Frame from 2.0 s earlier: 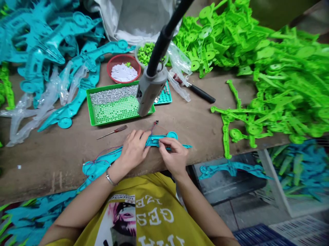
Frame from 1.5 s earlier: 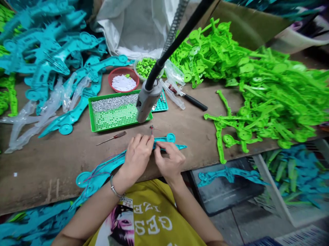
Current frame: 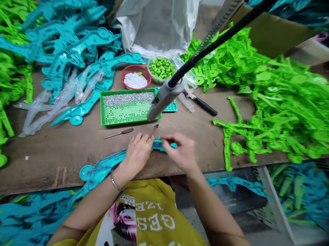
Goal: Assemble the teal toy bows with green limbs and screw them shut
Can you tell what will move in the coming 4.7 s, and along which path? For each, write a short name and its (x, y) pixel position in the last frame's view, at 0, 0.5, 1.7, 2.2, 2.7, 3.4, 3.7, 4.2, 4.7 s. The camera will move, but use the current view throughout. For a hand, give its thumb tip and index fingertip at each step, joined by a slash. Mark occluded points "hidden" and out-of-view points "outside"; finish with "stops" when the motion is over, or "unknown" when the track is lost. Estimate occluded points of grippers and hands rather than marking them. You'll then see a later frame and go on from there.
thin red and blue LED wire: (107, 160) (107, 160) (154, 138) (153, 140) (112, 150) (106, 146) (108, 144) (179, 139) (184, 145)
left hand: (150, 145)/(153, 138) (150, 145)/(153, 140) (133, 177)/(141, 171) (82, 167)/(87, 162) (85, 159)/(85, 161) (100, 155)/(104, 154) (97, 159)/(99, 151) (78, 164)/(81, 159) (106, 161)/(110, 158)
right hand: (166, 138)/(162, 137) (159, 145)/(155, 146) (158, 132)/(160, 127) (159, 135)/(162, 131) (134, 145)/(128, 144) (98, 148)/(95, 148) (104, 143)/(101, 143) (210, 111)/(206, 110) (237, 118)/(245, 119)

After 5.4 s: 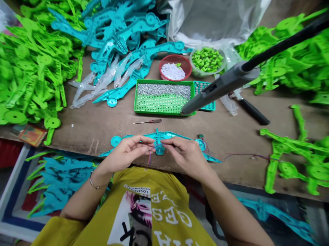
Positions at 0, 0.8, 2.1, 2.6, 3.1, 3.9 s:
thin red and blue LED wire: (206, 148) (210, 152) (213, 155) (220, 158) stops
left hand: (150, 149)/(156, 144) (157, 146)/(157, 145) (153, 145)/(151, 143) (161, 136)/(161, 143) (160, 137)/(161, 140) (157, 142)/(155, 139)
right hand: (166, 144)/(160, 145) (170, 151)/(165, 149) (174, 139)/(173, 142) (178, 140)/(176, 143) (177, 139)/(176, 143) (167, 140)/(166, 143)

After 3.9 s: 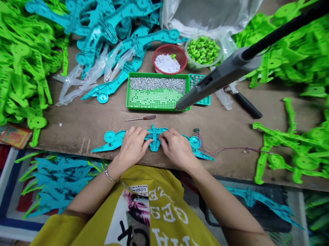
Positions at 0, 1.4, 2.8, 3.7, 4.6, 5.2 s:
thin red and blue LED wire: (212, 152) (208, 152) (220, 152) (168, 136) (104, 131) (103, 129)
left hand: (151, 139)/(149, 137) (143, 136)/(144, 135) (126, 142)/(128, 137) (111, 129)/(111, 127) (87, 130)/(83, 129) (101, 132)/(99, 127)
right hand: (161, 137)/(160, 139) (161, 139)/(160, 138) (168, 138)/(158, 134) (195, 144)/(187, 140) (178, 138)/(170, 136) (108, 128)/(104, 130)

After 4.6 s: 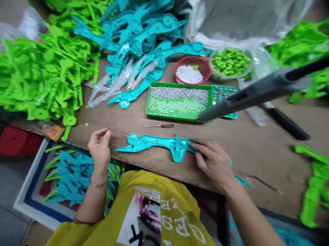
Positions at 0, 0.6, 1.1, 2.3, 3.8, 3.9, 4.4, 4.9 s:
teal toy bow half: (178, 148) (172, 147) (165, 148) (169, 146) (166, 147) (168, 147) (174, 145) (175, 145)
thin red and blue LED wire: (123, 134) (125, 132) (154, 129) (143, 132) (143, 135) (143, 135) (147, 135) (146, 136)
green limb with round end: (70, 113) (70, 113) (68, 118) (114, 127) (119, 98) stops
green limb with round end: (66, 133) (66, 133) (66, 133) (66, 133) (72, 115) (72, 120) (124, 144) (126, 144)
left hand: (110, 132)/(105, 130) (124, 135)/(121, 130) (73, 127)/(70, 124) (118, 134)/(112, 122) (75, 116)/(83, 119) (72, 117)/(82, 117) (119, 145)/(112, 146) (124, 146)/(117, 144)
right hand: (198, 151)/(189, 146) (130, 132)/(126, 134) (157, 131)/(160, 129) (146, 132)/(146, 132) (146, 135)/(146, 134) (146, 134)/(146, 134) (151, 135)/(149, 136) (151, 135)/(148, 136)

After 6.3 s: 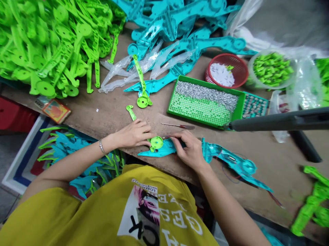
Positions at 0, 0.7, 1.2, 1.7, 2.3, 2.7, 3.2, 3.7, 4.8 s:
thin red and blue LED wire: (167, 137) (163, 135) (151, 136) (156, 128) (157, 129) (154, 131) (154, 133) (148, 133) (145, 132)
green limb with round end: (144, 130) (145, 134) (142, 135) (142, 133) (143, 133) (143, 133) (143, 133) (141, 133) (138, 133)
left hand: (151, 146)/(154, 136) (158, 169)/(153, 128) (149, 137)/(146, 137) (145, 135)/(144, 136) (147, 135)/(145, 137) (146, 134)/(143, 135) (145, 134)/(144, 135) (145, 134)/(143, 135) (143, 135)/(142, 137)
right hand: (172, 138)/(169, 139) (168, 134)/(165, 136) (154, 133)/(152, 137) (163, 135)/(165, 122) (165, 121)/(162, 121) (163, 134)/(164, 125) (162, 137)/(162, 128) (148, 131)/(146, 132) (142, 129)/(146, 136)

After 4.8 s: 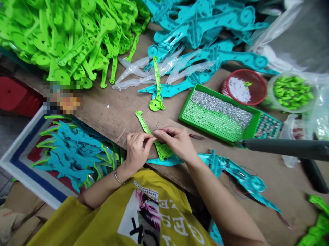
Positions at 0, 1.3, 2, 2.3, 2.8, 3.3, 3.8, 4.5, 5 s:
thin red and blue LED wire: (156, 136) (159, 138) (161, 140) (163, 137) (162, 137) (158, 140) (154, 136) (150, 130) (144, 126)
left hand: (153, 138)/(151, 140) (150, 143)/(144, 130) (158, 141)/(149, 133) (158, 143)/(150, 132) (159, 143)/(150, 132) (159, 143)/(150, 132) (159, 143)/(149, 130) (153, 134)/(147, 127) (151, 135)/(146, 128)
right hand: (154, 132)/(156, 139) (155, 139)/(156, 140) (160, 143)/(158, 141) (168, 139)/(165, 136) (169, 132)/(166, 132) (164, 139)/(162, 137) (157, 134)/(152, 135) (154, 130)/(149, 130) (148, 126)/(142, 128)

